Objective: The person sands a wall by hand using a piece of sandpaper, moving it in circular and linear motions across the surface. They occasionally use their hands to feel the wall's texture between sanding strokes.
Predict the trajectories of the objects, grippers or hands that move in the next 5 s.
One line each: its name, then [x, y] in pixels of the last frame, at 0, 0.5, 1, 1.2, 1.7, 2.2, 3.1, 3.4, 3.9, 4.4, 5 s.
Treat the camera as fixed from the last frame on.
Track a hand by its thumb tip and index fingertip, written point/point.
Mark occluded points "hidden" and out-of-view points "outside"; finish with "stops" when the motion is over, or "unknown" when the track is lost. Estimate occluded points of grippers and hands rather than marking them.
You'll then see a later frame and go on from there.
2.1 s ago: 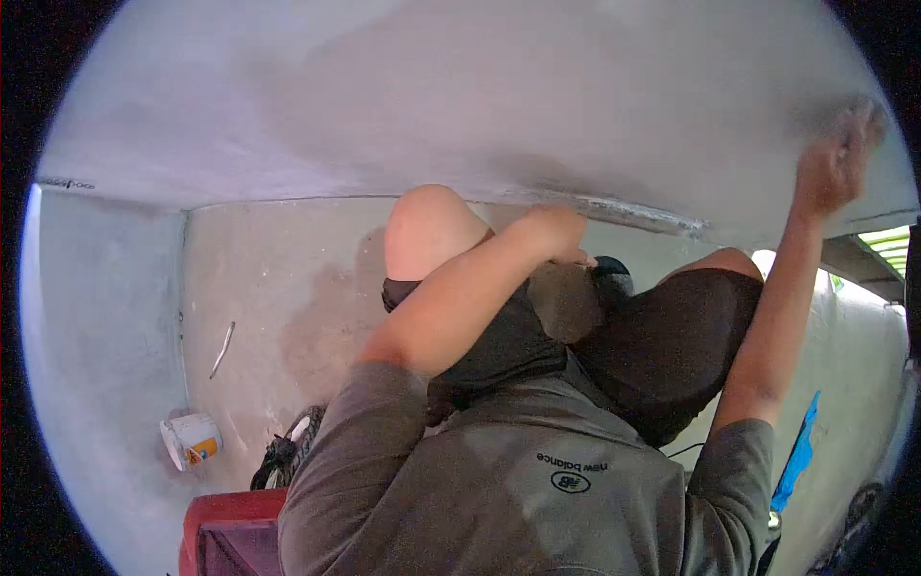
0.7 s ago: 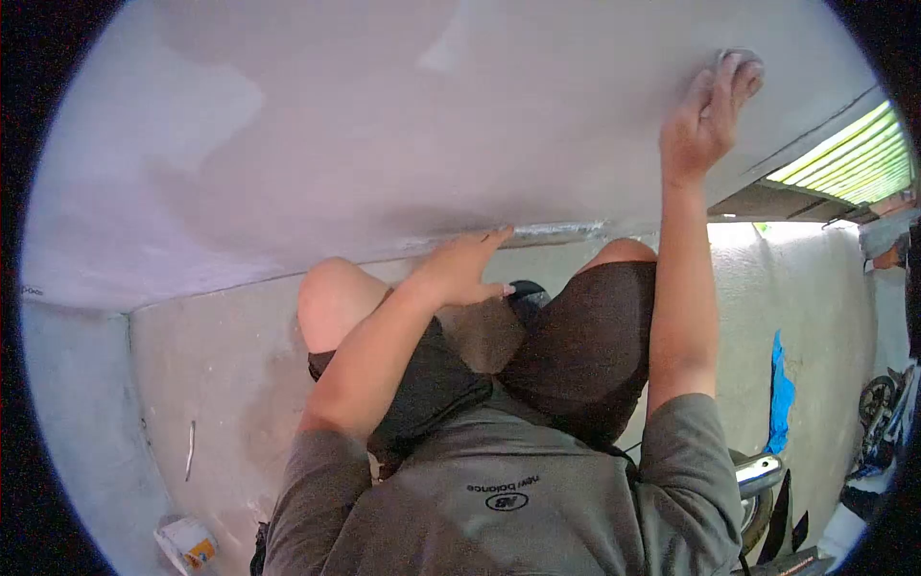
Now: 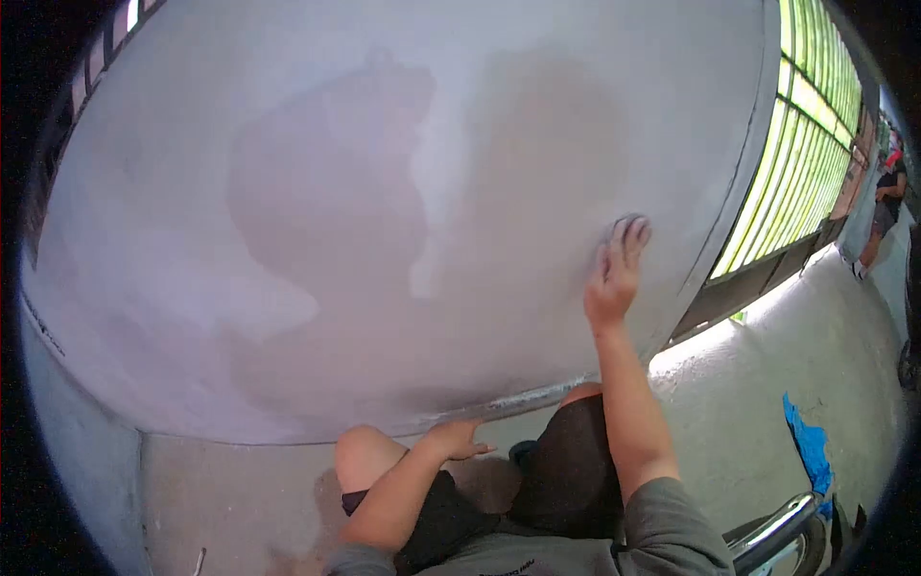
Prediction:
round gray sandpaper disc: [630, 235] [651, 241] [654, 255] [663, 258] [657, 251] [663, 263] [659, 261] [657, 249] [667, 273] [661, 252] [662, 263]
right hand: [606, 246]/[618, 219] [637, 246]/[650, 223] [643, 255]/[659, 237] [652, 258]/[665, 242] [642, 255]/[660, 235] [655, 260]/[669, 245] [651, 262]/[666, 248] [643, 253]/[659, 233] [659, 268]/[673, 257] [649, 255]/[664, 237] [657, 262]/[667, 248]

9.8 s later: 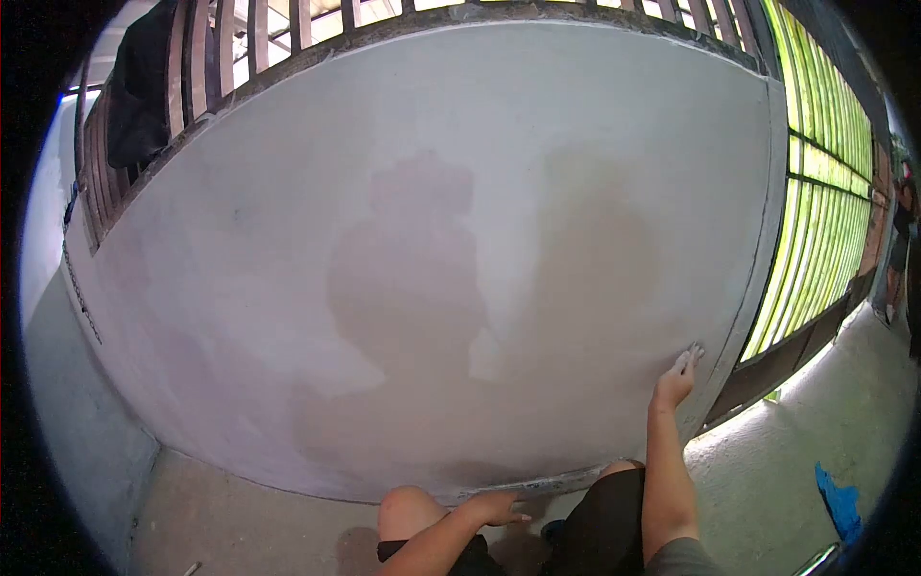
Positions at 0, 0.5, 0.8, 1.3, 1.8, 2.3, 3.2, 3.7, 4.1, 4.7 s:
right hand: [686, 352]/[696, 344] [691, 354]/[701, 347] [690, 353]/[700, 344] [695, 354]/[705, 348] [692, 356]/[702, 351] [692, 356]/[701, 351] [696, 358]/[704, 353] [692, 354]/[701, 351] [700, 357]/[708, 353] [695, 363]/[696, 364]

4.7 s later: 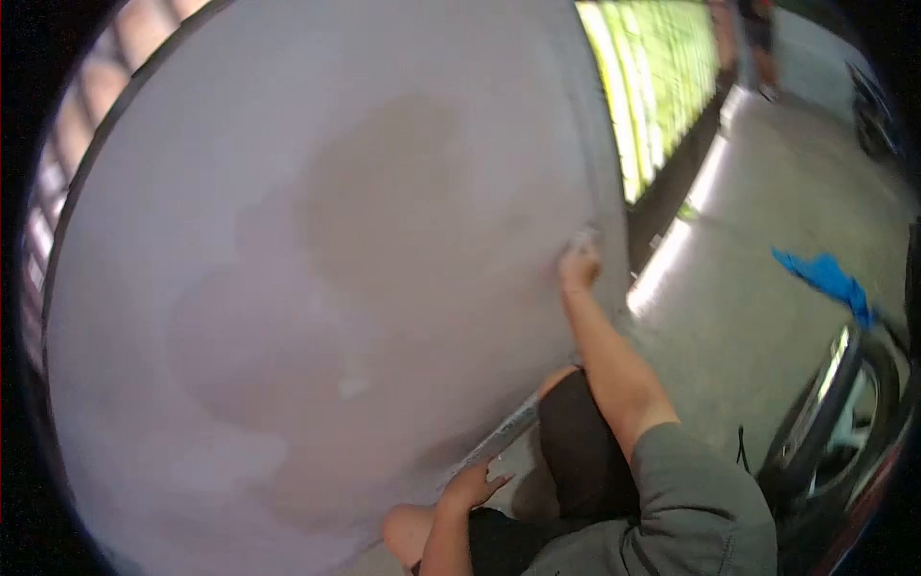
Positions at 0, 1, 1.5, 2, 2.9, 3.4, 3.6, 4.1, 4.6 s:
round gray sandpaper disc: [584, 242] [585, 232] [586, 224] [571, 227] [482, 250] [527, 226] [514, 231] [595, 273] [598, 281]
right hand: [578, 236]/[581, 234] [583, 230]/[587, 220] [578, 228]/[584, 215] [564, 235]/[567, 218] [484, 278]/[464, 257] [521, 247]/[516, 221] [511, 257]/[497, 235] [592, 269]/[592, 261] [595, 269]/[595, 269]

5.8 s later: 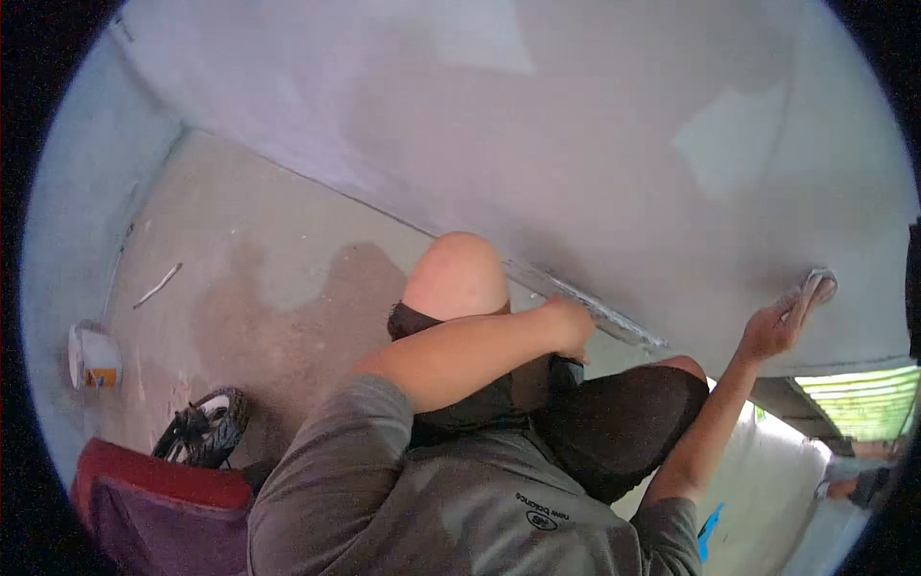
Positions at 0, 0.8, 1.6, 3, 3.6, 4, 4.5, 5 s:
round gray sandpaper disc: [816, 287] [861, 266] hidden hidden hidden [783, 356] [759, 358] [761, 355]
left hand: [585, 362]/[572, 332] [581, 361]/[570, 328] [584, 362]/[568, 318] [569, 352]/[562, 314] [568, 363]/[564, 324] [576, 364]/[586, 322] [578, 360]/[583, 317] [574, 357]/[577, 316]
right hand: [800, 291]/[818, 272] [844, 263]/[865, 243] unknown

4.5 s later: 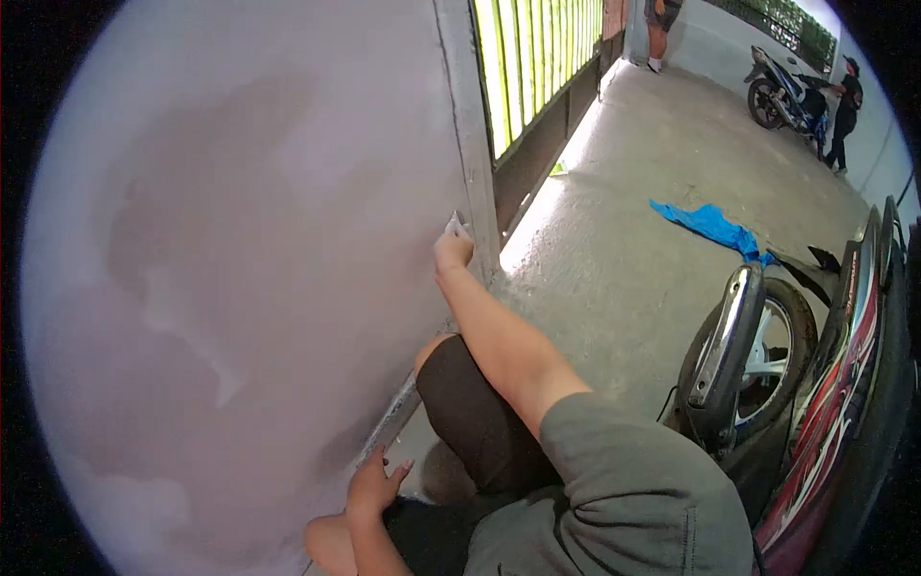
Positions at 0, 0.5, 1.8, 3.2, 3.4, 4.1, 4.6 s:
round gray sandpaper disc: [455, 226] [451, 224] [462, 224] [441, 195] [458, 223] [440, 213] [450, 237]
right hand: [451, 218]/[452, 221] [450, 221]/[450, 218] [459, 216]/[460, 218] [437, 196]/[440, 183] [450, 211]/[453, 213] [434, 215]/[435, 206] [448, 225]/[447, 223]

